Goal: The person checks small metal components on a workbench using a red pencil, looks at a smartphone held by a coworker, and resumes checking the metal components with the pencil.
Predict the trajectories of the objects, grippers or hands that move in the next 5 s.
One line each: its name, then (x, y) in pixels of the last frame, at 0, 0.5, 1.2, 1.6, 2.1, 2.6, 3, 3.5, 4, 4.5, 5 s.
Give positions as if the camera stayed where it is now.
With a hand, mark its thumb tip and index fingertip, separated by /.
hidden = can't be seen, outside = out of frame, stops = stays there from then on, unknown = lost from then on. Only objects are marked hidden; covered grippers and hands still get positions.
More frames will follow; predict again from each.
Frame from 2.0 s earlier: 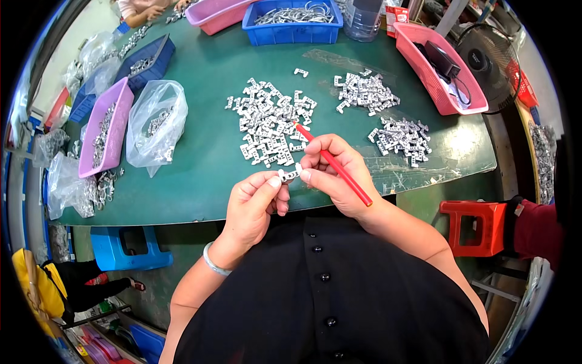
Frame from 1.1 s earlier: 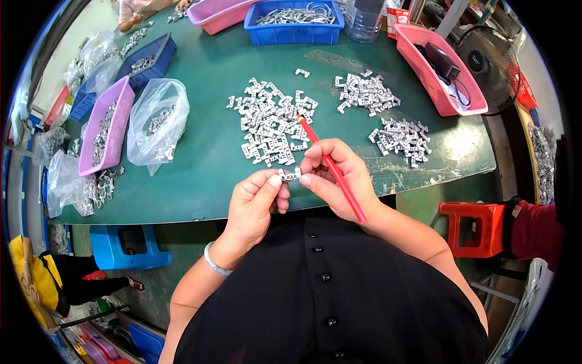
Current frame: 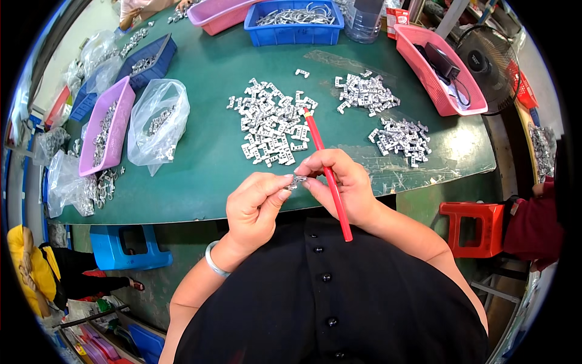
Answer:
red pencil: (329, 174) (331, 151) (292, 150) (291, 177) (321, 151) (332, 158) (331, 160) (330, 163) (319, 167) (326, 163) (325, 166)
small silver metal bracket: (296, 179) (190, 129) hidden hidden hidden hidden hidden hidden hidden hidden hidden
left hand: (284, 189)/(290, 178) (180, 139)/(180, 129) (257, 174)/(254, 165) (262, 178)/(260, 170) (275, 184)/(279, 179) (275, 179)/(280, 176) (273, 177)/(279, 174) (271, 176)/(274, 167) (281, 179)/(283, 161) (274, 180)/(288, 165) (271, 178)/(289, 169)
right hand: (307, 182)/(308, 165) (317, 154)/(319, 142) (286, 163)/(280, 148) (290, 177)/(283, 175) (293, 161)/(300, 146) (303, 159)/(310, 148) (304, 166)/(310, 150) (300, 170)/(308, 152) (293, 176)/(300, 163) (302, 171)/(306, 156) (300, 174)/(305, 161)

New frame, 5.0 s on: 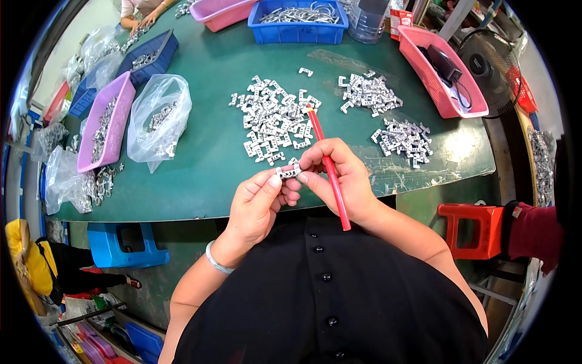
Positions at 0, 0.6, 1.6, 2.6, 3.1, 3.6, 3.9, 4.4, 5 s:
red pencil: (329, 166) (331, 167) (328, 168) (387, 88) (311, 145) (305, 159) (320, 160) (338, 165) (337, 166)
small silver metal bracket: hidden hidden hidden hidden hidden (288, 162) (291, 168) (294, 173) (294, 173)
left hand: (274, 176)/(292, 168) (276, 177)/(291, 171) (279, 181)/(285, 166) (276, 181)/(277, 168) (270, 181)/(270, 169) (280, 175)/(287, 172) stops
right hand: (304, 173)/(310, 160) (306, 174)/(312, 159) (308, 179)/(309, 168) (383, 87)/(384, 79) (311, 151)/(304, 144) (305, 171)/(296, 160) (309, 175)/(305, 163) (313, 173)/(320, 156) (310, 172)/(318, 157)

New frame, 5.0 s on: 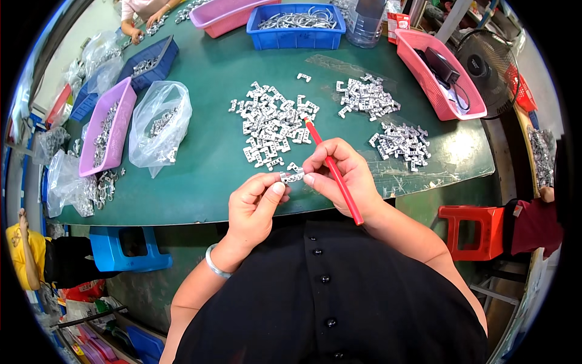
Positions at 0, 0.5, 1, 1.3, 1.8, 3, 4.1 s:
red pencil: (334, 170) (323, 177) (326, 176) (330, 174) (326, 177) (324, 171) (320, 179)
left hand: (280, 186)/(286, 178) (279, 182)/(290, 175) (278, 183)/(284, 173) (289, 195)/(291, 184) (276, 184)/(273, 172) (269, 181)/(288, 169) (277, 184)/(294, 175)
right hand: (307, 177)/(315, 162) (300, 188)/(307, 175) (304, 186)/(310, 175) (307, 183)/(311, 167) (302, 191)/(308, 172) (304, 181)/(308, 166) (300, 192)/(302, 178)

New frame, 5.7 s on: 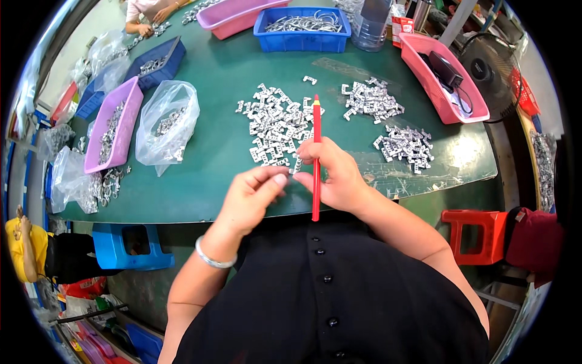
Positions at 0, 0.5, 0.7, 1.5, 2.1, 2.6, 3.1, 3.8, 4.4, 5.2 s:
red pencil: (316, 157) (332, 166) (334, 172) (335, 172) (335, 172) (328, 173) (328, 172) (327, 175) (367, 181) (369, 180)
small silver metal bracket: (297, 165) (298, 174) (298, 178) (297, 176) (296, 176) (295, 176) (294, 175) (295, 175) (294, 180) (292, 182)
left hand: (271, 170)/(277, 166) (284, 175)/(291, 177) (284, 177)/(291, 179) (285, 179)/(290, 177) (283, 178)/(285, 174) (284, 179)/(287, 172) (288, 181)/(289, 170) (293, 186)/(294, 172) (293, 189)/(293, 178) (298, 191)/(289, 181)
right hand: (301, 176)/(304, 157) (309, 178)/(316, 160) (312, 179)/(318, 163) (315, 176)/(318, 159) (311, 180)/(316, 161) (306, 184)/(313, 166) (305, 183)/(312, 166) (305, 185)/(312, 171) (355, 179)/(337, 169) (357, 174)/(342, 180)

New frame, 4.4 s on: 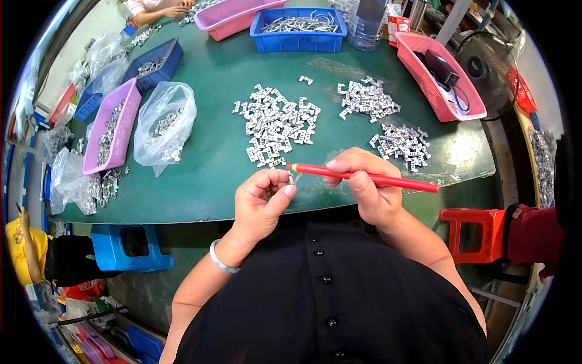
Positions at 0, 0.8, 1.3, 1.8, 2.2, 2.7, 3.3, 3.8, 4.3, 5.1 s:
red pencil: (363, 177) (365, 177) (367, 174) (366, 176) (363, 177) (362, 178) (363, 177) (363, 178) (362, 178) (381, 163)
small silver metal bracket: (291, 178) (289, 181) (291, 182) (290, 189) (291, 190) (290, 191) (291, 191) (290, 191) (290, 191) (288, 186)
left hand: (291, 187)/(290, 177) (295, 189)/(286, 179) (293, 191)/(291, 180) (283, 193)/(297, 180) stops
right hand: (350, 175)/(333, 166) (353, 172)/(338, 177) (357, 169)/(341, 173) (359, 168)/(339, 174) (356, 171)/(337, 177) (354, 173)/(336, 178) (354, 172)/(337, 176) (352, 173)/(337, 178) (350, 174)/(335, 179) (383, 156)/(359, 155)

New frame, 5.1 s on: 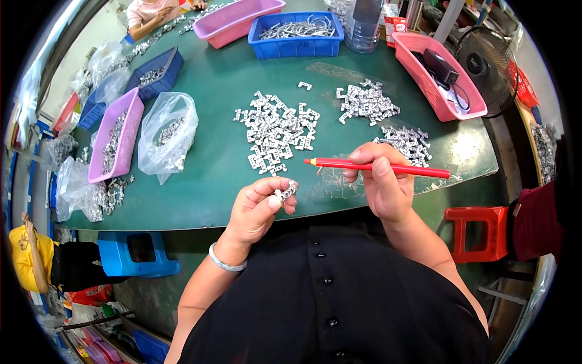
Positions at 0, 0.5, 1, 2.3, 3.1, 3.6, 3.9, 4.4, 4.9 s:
red pencil: (377, 167) (359, 189) hidden (375, 169) (335, 183) (335, 185) (326, 176) stops
small silver metal bracket: (287, 192) (291, 195) (291, 195) (286, 184) (292, 191) (293, 187) (292, 184) stops
left hand: (277, 196)/(291, 183) (280, 200)/(295, 186) (282, 202)/(296, 188) (279, 190)/(288, 175) (280, 196)/(297, 184) (280, 191)/(297, 184) (278, 188)/(294, 182) stops
right hand: (380, 160)/(356, 160) (343, 187)/(328, 190) unknown

